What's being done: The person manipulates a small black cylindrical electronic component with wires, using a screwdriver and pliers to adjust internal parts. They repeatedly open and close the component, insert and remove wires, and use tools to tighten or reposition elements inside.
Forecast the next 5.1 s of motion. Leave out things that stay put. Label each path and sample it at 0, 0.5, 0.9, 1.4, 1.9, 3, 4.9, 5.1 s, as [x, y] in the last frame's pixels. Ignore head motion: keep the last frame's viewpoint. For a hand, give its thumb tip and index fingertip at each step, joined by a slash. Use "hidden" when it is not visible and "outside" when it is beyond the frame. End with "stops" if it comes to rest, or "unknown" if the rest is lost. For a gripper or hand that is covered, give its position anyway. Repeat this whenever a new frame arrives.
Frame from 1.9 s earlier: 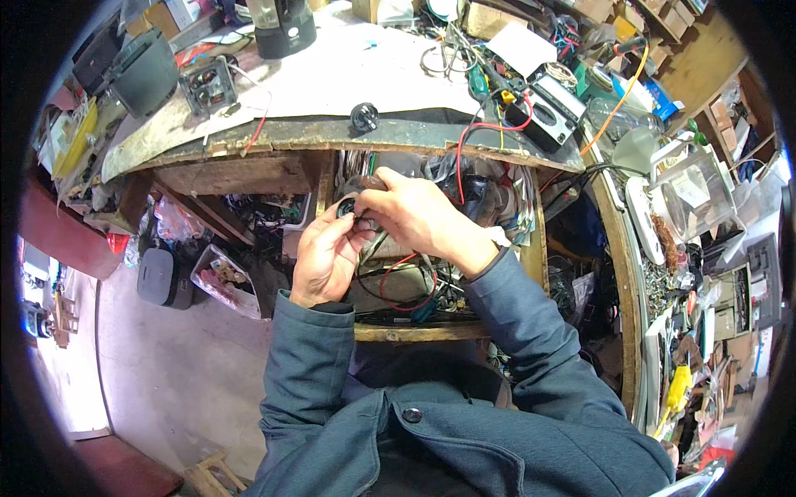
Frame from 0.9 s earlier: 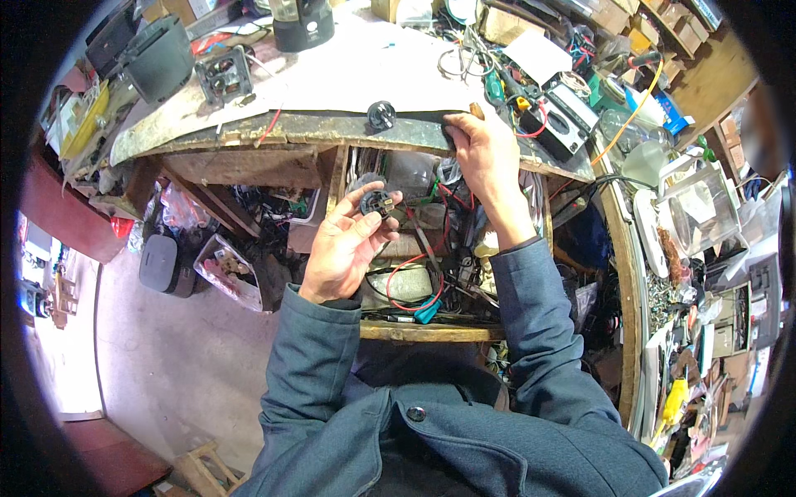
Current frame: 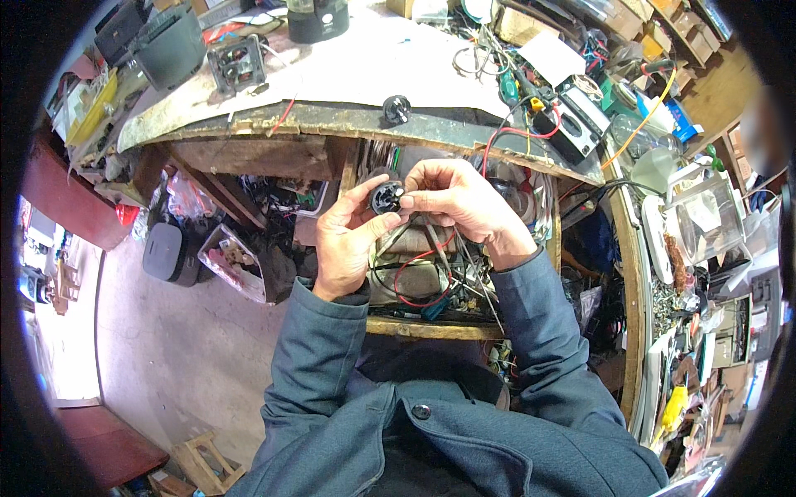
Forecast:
black round connector with metal contacts: [387, 198] [383, 196] [382, 196] [394, 199] [391, 199] [385, 202] [376, 198] [370, 200]
long screwdriver with brown handle: [474, 267] [457, 256] [454, 257] [456, 256] [451, 253] [452, 252] [449, 254] [453, 248]
left hand: [396, 218]/[385, 177] [394, 217]/[383, 178] [395, 216]/[381, 174] [397, 216]/[394, 181] [397, 216]/[391, 179] [390, 213]/[390, 183] [378, 203]/[382, 182] [375, 203]/[379, 183]
right hand: [406, 202]/[410, 198] [403, 199]/[409, 193] [398, 207]/[400, 201] [406, 189]/[409, 185] [403, 191]/[405, 185] [402, 195]/[405, 194] [396, 200]/[398, 202] [392, 204]/[393, 204]

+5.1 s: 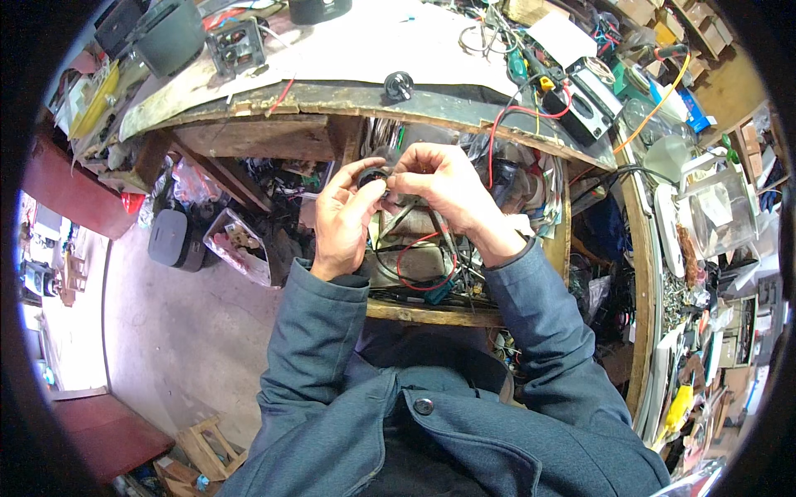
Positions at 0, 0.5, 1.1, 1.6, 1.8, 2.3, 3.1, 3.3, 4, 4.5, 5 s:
black round connector with metal contacts: [372, 179] [367, 188] [369, 191] [367, 191] [367, 190] [369, 190] [368, 178] [378, 175] [386, 179] stops
long screwdriver with brown handle: [458, 230] [478, 200] [510, 152] [497, 184] [495, 189] [472, 202] [423, 156] [420, 166] [428, 164] [434, 162] [435, 160]
left hand: [377, 182]/[382, 162] [379, 191]/[372, 168] [381, 192]/[370, 171] [379, 191]/[366, 169] [378, 191]/[366, 168] [376, 193]/[368, 170] [377, 181]/[376, 162] [382, 185]/[382, 158] [396, 200]/[384, 158] stops
right hand: [395, 183]/[396, 183] [443, 139]/[430, 107] [593, 103]/[566, 107] [522, 193]/[557, 165] [503, 202]/[531, 190] [453, 220]/[484, 215] [416, 167]/[423, 167] [397, 179]/[409, 187] [401, 180]/[413, 186] [402, 178]/[410, 182] [403, 177]/[408, 177]

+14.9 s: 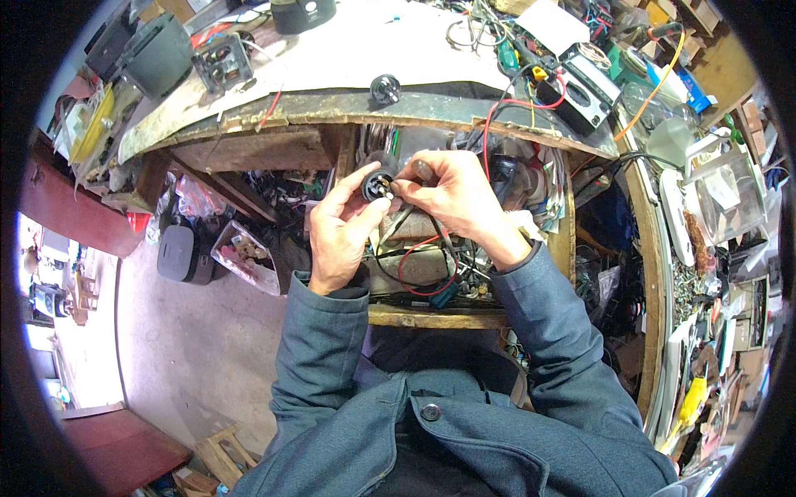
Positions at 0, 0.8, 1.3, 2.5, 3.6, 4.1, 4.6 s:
black round connector with metal contacts: [377, 186] [364, 192] [360, 186] [367, 185] [370, 186] [371, 186] [367, 192]
long screwdriver with brown handle: [424, 173] [421, 174] [412, 179] [438, 157] [414, 169] stops
small copper contact strip: [386, 185] hidden hidden [397, 161] [383, 187] [384, 186] [382, 194]
left hand: [385, 201]/[378, 165] [373, 202]/[375, 174] [366, 189]/[368, 164] [366, 188]/[371, 165] [374, 193]/[369, 163] [379, 195]/[370, 164] [366, 190]/[368, 173]
right hand: [398, 187]/[402, 186] [397, 191]/[398, 192] [386, 198]/[384, 198] [414, 171]/[415, 173] [394, 190]/[393, 194] [396, 188]/[395, 191] [390, 196]/[391, 198]

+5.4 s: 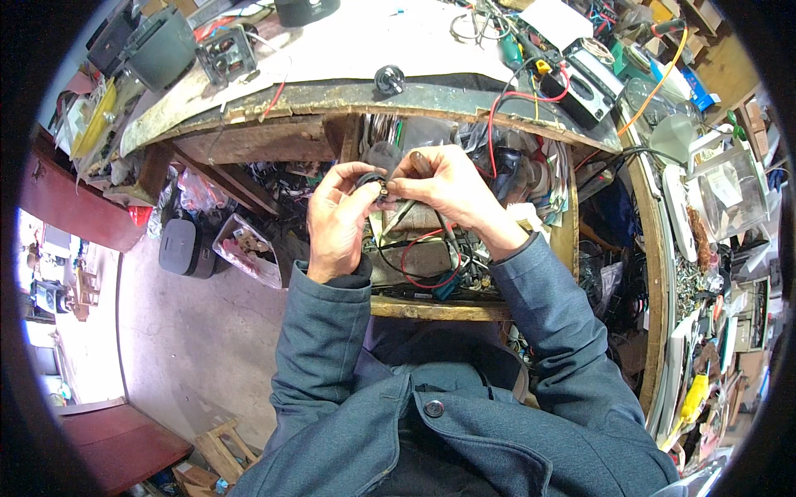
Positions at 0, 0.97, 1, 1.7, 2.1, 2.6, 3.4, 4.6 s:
black round connector with metal contacts: [371, 185] [370, 171] [364, 168] [406, 56] [423, 49] [435, 48] [468, 41] [468, 41]
long screwdriver with brown handle: [422, 165] [435, 155] [437, 150] [433, 144] [420, 154] [413, 159] [432, 158] [436, 158]
left hand: [371, 185]/[370, 167] [373, 180]/[369, 156] [370, 177]/[366, 155] [413, 74]/[396, 43] [422, 63]/[415, 36] [428, 61]/[427, 40] [704, 373]/[749, 371] [365, 83]/[357, 57]
right hand: [391, 188]/[394, 188] [403, 179]/[414, 182] [406, 174]/[416, 178] [412, 161]/[429, 167] [414, 170]/[413, 165] [412, 173]/[415, 166] [420, 172]/[437, 168] [424, 169]/[436, 166]

